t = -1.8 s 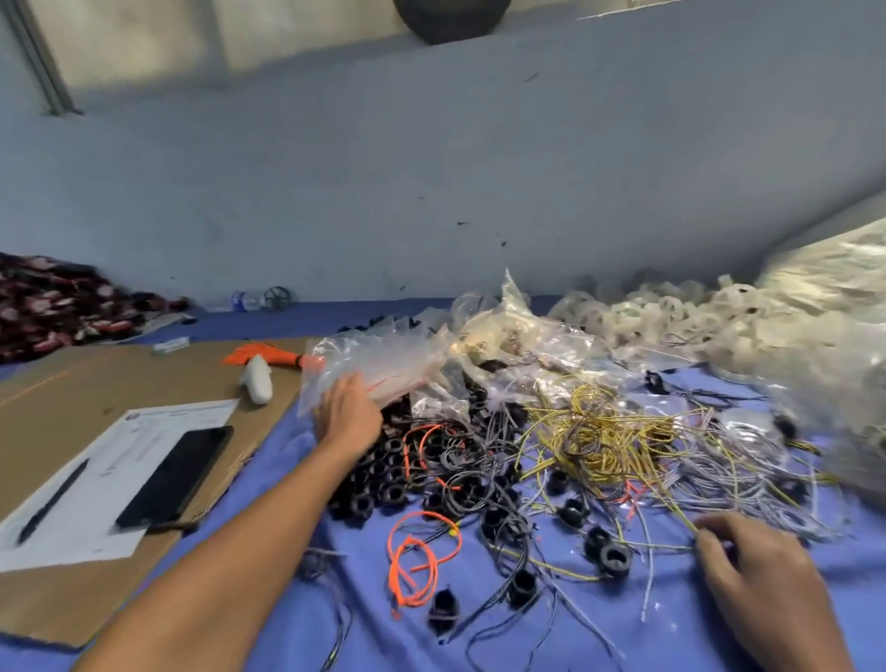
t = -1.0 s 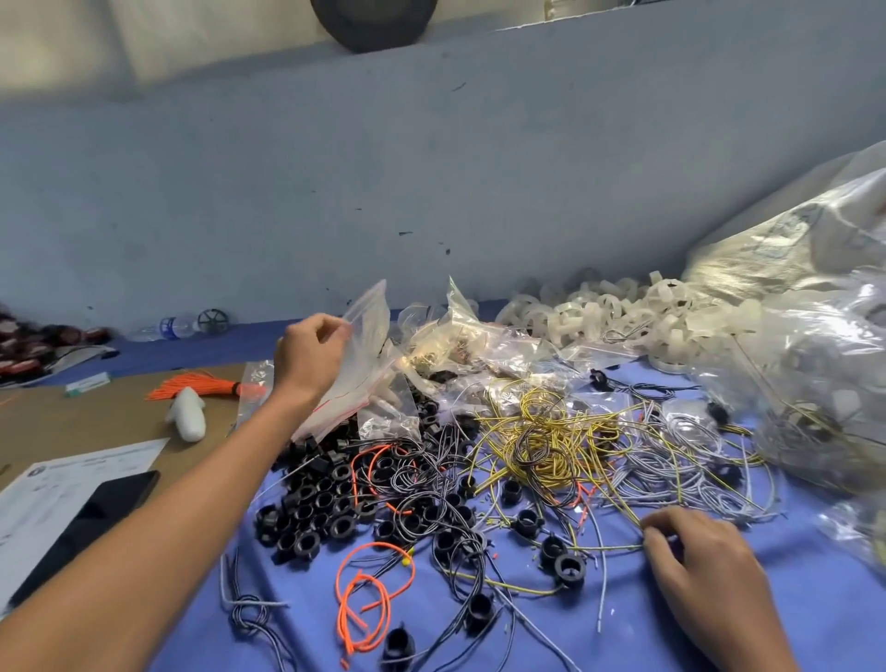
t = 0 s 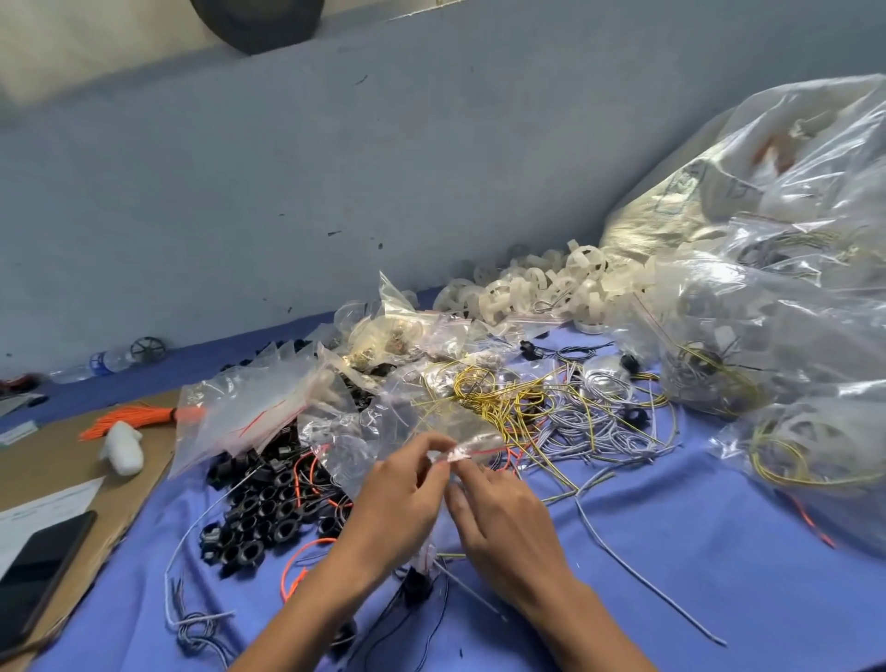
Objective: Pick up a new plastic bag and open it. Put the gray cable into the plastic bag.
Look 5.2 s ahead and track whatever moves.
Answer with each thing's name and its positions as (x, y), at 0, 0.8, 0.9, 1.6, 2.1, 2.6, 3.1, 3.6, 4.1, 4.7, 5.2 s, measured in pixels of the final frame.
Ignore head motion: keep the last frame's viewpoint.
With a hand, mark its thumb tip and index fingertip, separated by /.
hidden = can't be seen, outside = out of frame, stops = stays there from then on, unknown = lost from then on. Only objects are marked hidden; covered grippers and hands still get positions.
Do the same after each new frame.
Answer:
clear zip bag with red seal: (401, 446) (377, 472) (371, 481) (351, 480) (349, 484) (346, 486) (341, 486) (331, 488) (331, 490) (310, 479) (328, 492)
coiled black cable: hidden hidden hidden hidden hidden hidden (522, 453) (516, 458) (555, 400) (421, 507) (367, 490)
left hand: (450, 458)/(462, 453) (393, 490)/(412, 466) (369, 479)/(381, 473) (406, 543)/(390, 485) (402, 538)/(381, 513) (401, 539)/(382, 514) (394, 535)/(378, 505) (396, 538)/(380, 507) (398, 540)/(382, 504) (397, 537)/(405, 501) (399, 541)/(406, 496)
right hand: (449, 484)/(443, 465) (443, 503)/(427, 484) (454, 498)/(444, 482) (480, 479)/(478, 449) (468, 483)/(469, 482) (516, 455)/(501, 452) (514, 460)/(550, 514) (511, 478)/(514, 477) (547, 446)/(548, 431) (405, 564)/(408, 564) (405, 528)/(400, 501)

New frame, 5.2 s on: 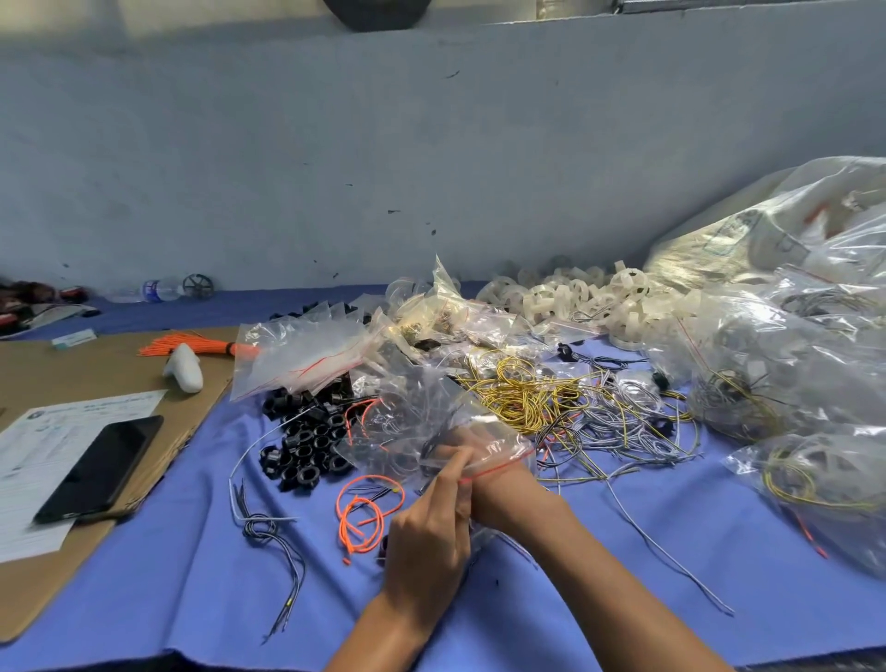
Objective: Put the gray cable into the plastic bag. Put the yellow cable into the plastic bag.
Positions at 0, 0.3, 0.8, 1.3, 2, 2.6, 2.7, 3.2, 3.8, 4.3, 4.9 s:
clear zip bag with red seal: (422, 424) (428, 421) (448, 425) (436, 434) (441, 442) (441, 444) (443, 446) (445, 447) (416, 439) (322, 453) (303, 494)
coiled black cable: (422, 441) (411, 431) (422, 437) (409, 446) (407, 446) (407, 448) (408, 451) (406, 452) hidden hidden (245, 530)
coiled gray cable: hidden hidden hidden hidden (650, 422) (717, 380) (714, 398) (493, 505) (404, 448) (274, 456) (264, 496)
left hand: (468, 478)/(472, 446) (467, 478)/(469, 439) (474, 480)/(478, 444) (469, 485)/(473, 439) (473, 485)/(474, 445) (473, 486)/(474, 445) (473, 484)/(474, 445) (476, 484)/(477, 445) (464, 500)/(466, 447) (373, 457)/(384, 418) (364, 498)/(366, 463)
right hand: (453, 478)/(447, 456) (451, 476)/(426, 445) (445, 447)/(444, 456) (471, 483)/(451, 478) (652, 444)/(661, 447) (741, 384)/(737, 376) (704, 405)/(697, 396) (513, 508)/(511, 516) (438, 477)/(423, 443) (323, 441)/(300, 420) (423, 508)/(399, 524)

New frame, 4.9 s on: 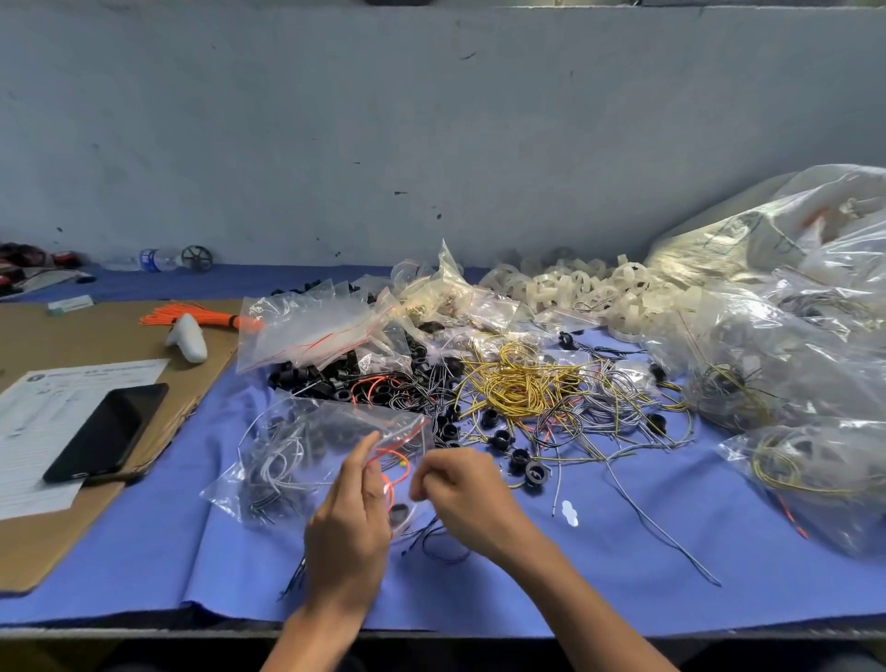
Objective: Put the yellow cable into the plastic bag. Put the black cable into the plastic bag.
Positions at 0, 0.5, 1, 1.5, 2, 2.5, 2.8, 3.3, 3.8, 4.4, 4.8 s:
clear zip bag with red seal: (321, 461) (334, 466) (345, 463) (345, 463) (343, 462) (341, 462) (341, 460) (326, 459) (340, 458) (344, 459) (336, 453)
coiled black cable: (266, 492) (286, 491) (276, 487) (276, 484) (278, 487) (276, 488) (275, 485) hidden hidden hidden hidden
coiled yellow cable: hidden hidden (524, 385) (521, 382) (536, 325) (523, 520) (445, 510) (356, 461) (358, 472) (354, 476) (348, 478)
black plastic ring: (518, 461) (518, 461) (518, 461) (518, 461) (518, 461) (518, 461) (518, 461) (518, 461) (517, 461) (516, 460) (453, 471)
left hand: (380, 467)/(381, 435) (431, 504)/(430, 501) (428, 515)/(433, 495) (426, 517)/(433, 490) (422, 517)/(430, 486) (412, 483)/(411, 463) (417, 490)/(418, 464) (407, 490)/(410, 465) (412, 483)/(415, 454) (418, 490)/(420, 456) (410, 487)/(419, 454)
right hand: (434, 479)/(411, 493) (421, 453)/(417, 457) (521, 419)/(524, 401) (532, 381)/(531, 383) (565, 339)/(551, 338) (519, 498)/(518, 525) (437, 476)/(440, 500) (372, 462)/(373, 473) (439, 484)/(434, 492) (519, 468)/(518, 465) (400, 483)/(381, 493)

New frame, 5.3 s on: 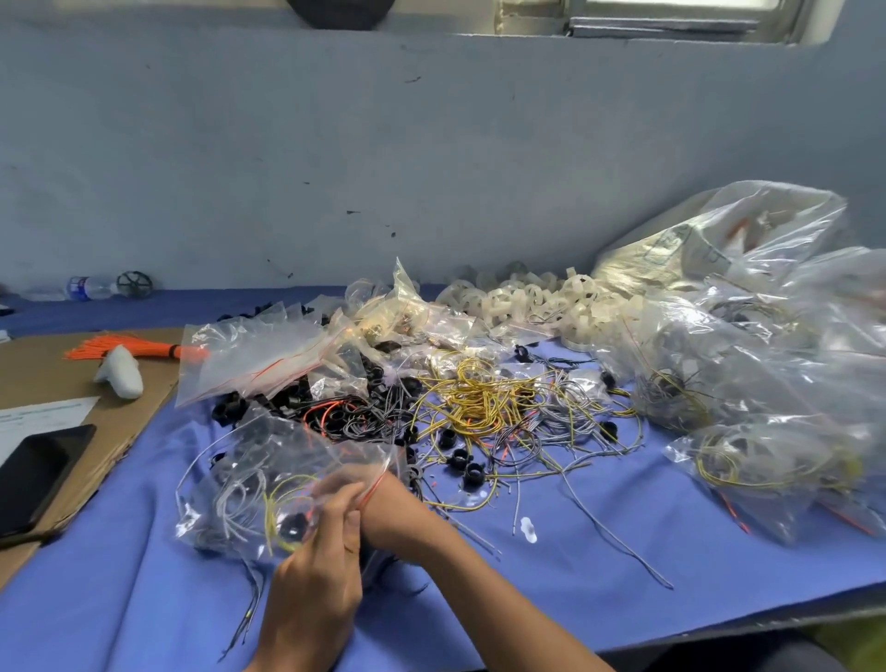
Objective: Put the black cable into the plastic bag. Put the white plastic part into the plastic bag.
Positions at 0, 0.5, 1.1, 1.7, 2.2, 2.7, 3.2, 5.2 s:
coiled gray cable: (241, 506) hidden hidden hidden (239, 494) (235, 509) (216, 511) hidden
coiled yellow cable: (293, 510) hidden hidden hidden (302, 501) (289, 511) (273, 520) hidden
white plastic wheel parts: hidden hidden hidden hidden (460, 515) (392, 518) (354, 492) hidden

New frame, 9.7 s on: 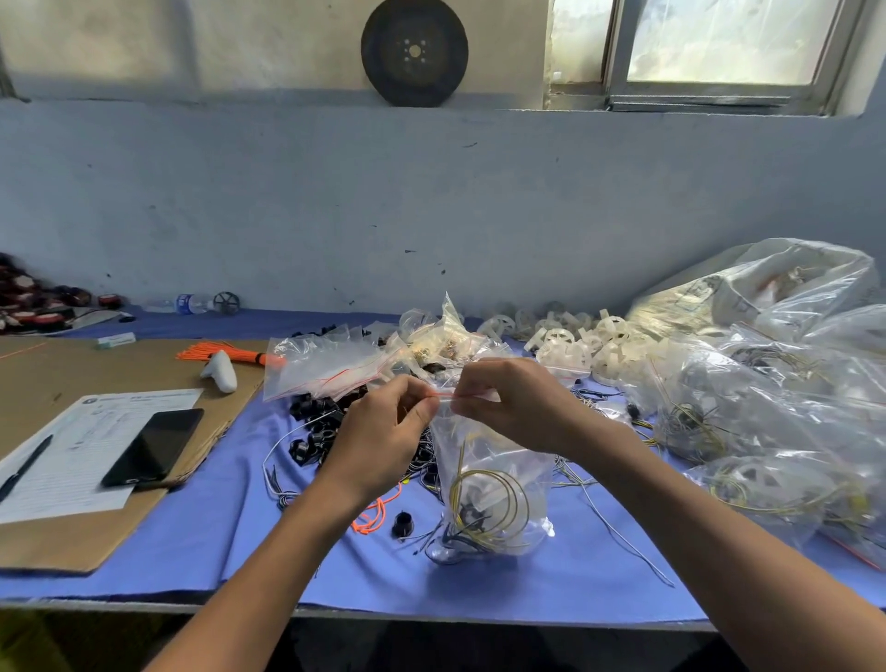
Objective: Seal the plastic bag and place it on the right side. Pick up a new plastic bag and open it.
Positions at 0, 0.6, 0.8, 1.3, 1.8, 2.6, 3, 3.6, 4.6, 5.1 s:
clear zip bag with red seal: (489, 475) (494, 468) (496, 472) (538, 452) (803, 438) hidden hidden hidden hidden hidden
coiled yellow cable: (489, 506) (490, 501) (493, 498) (513, 475) hidden hidden hidden hidden hidden hidden
white plastic wheel parts: (494, 496) (498, 499) (502, 496) (524, 470) hidden hidden hidden hidden hidden hidden
clear zip bag with red seal: hidden hidden hidden (333, 362) (333, 362) (333, 362) (332, 360) (369, 408) (406, 410) (414, 410)
left hand: (435, 396)/(433, 404) (435, 396)/(433, 404) (437, 393)/(436, 402) (410, 505)/(413, 487) (412, 550)/(410, 512) (338, 389)/(341, 386) (299, 381)/(308, 387) (369, 417)/(397, 404) (439, 439)/(470, 415) (412, 401)/(426, 385)
right hand: (449, 403)/(456, 401) (563, 386)/(569, 389) (562, 392)/(585, 398) (553, 444)/(550, 462) (714, 380)/(718, 376) (546, 500)/(549, 484) (547, 507)/(545, 487) (545, 492)/(546, 481) unknown

